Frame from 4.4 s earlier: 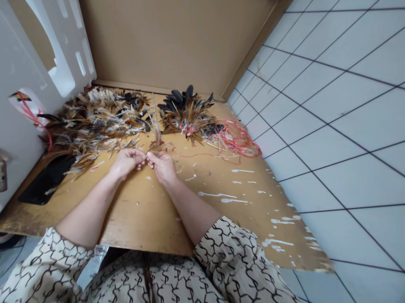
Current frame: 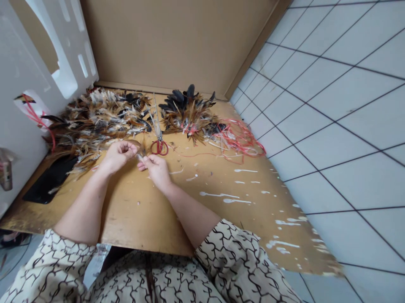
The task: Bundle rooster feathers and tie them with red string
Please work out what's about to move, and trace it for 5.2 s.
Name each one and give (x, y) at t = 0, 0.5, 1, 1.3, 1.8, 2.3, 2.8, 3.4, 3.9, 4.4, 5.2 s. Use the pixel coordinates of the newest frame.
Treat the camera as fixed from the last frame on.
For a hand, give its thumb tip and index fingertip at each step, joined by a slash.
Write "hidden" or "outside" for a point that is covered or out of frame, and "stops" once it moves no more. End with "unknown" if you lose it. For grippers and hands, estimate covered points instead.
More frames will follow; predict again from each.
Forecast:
small bundle of brown feathers: (143, 151) (146, 146) (156, 142) (155, 142) (153, 143) (155, 144) (157, 142) (156, 140) (156, 140) (154, 142) (142, 151)
slender brown feather: hidden hidden hidden hidden hidden hidden hidden (140, 149) (141, 151) (143, 157) (139, 154)
left hand: (138, 151)/(136, 152) (139, 152)/(140, 153) (135, 145)/(133, 144) (143, 150)/(139, 148) (152, 154)/(146, 153) (135, 144)/(132, 144) (139, 154)/(143, 157) (140, 155)/(142, 153) (137, 145)/(135, 148) (141, 148)/(138, 149) (142, 148)/(138, 149)
right hand: (142, 156)/(140, 163) (142, 156)/(142, 163) (152, 148)/(151, 154) (149, 148)/(149, 155) (147, 151)/(147, 157) (148, 149)/(149, 156) (152, 148)/(153, 155) (153, 148)/(153, 154) (153, 148)/(153, 155) (149, 149)/(150, 156) (142, 156)/(145, 165)

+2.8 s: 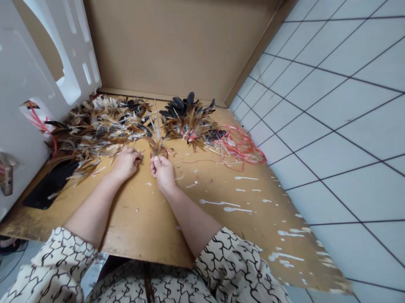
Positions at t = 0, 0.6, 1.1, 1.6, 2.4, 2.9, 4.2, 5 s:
small bundle of brown feathers: (156, 148) (156, 146) (155, 146) (154, 148) (141, 156) (141, 154) (143, 154) (149, 150)
slender brown feather: hidden (139, 154) (141, 157) (143, 163) (138, 160) (134, 151) hidden hidden
curved golden-brown feather: hidden hidden hidden hidden hidden hidden (93, 166) (134, 153)
left hand: (138, 160)/(142, 163) (140, 160)/(142, 159) (136, 151)/(135, 153) (140, 154)/(137, 155) (142, 154)/(138, 155) (129, 153)/(129, 152) (88, 170)/(89, 171) (126, 152)/(126, 151)
right hand: (152, 154)/(152, 161) (152, 154)/(152, 160) (152, 154)/(152, 161) (148, 155)/(149, 162) (141, 162)/(144, 171) (142, 162)/(142, 169) (144, 161)/(142, 167) (148, 158)/(147, 163)

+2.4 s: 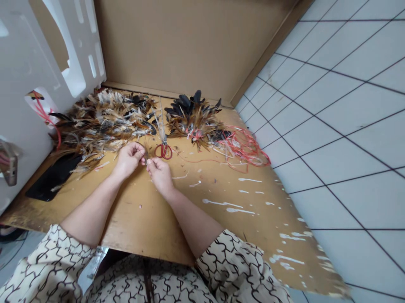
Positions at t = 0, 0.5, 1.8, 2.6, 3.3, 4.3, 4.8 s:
small bundle of brown feathers: (146, 153) (146, 151) (147, 151) (155, 148) (158, 144) (154, 149) (158, 147)
slender brown feather: (143, 157) (139, 148) hidden hidden hidden hidden hidden
curved golden-brown feather: hidden hidden (98, 160) (139, 149) (134, 168) stops
brown and white feather: hidden hidden hidden hidden hidden (121, 146) (134, 149)
left hand: (147, 151)/(143, 152) (134, 149)/(134, 148) (92, 165)/(93, 166) (131, 148)/(131, 147) (120, 150)/(127, 148) (120, 146)/(120, 146) (131, 146)/(134, 147)
right hand: (146, 159)/(148, 168) (146, 159)/(146, 166) (148, 158)/(146, 164) (153, 155)/(151, 160) (153, 152)/(154, 158) (152, 157)/(151, 163) (154, 155)/(154, 161)

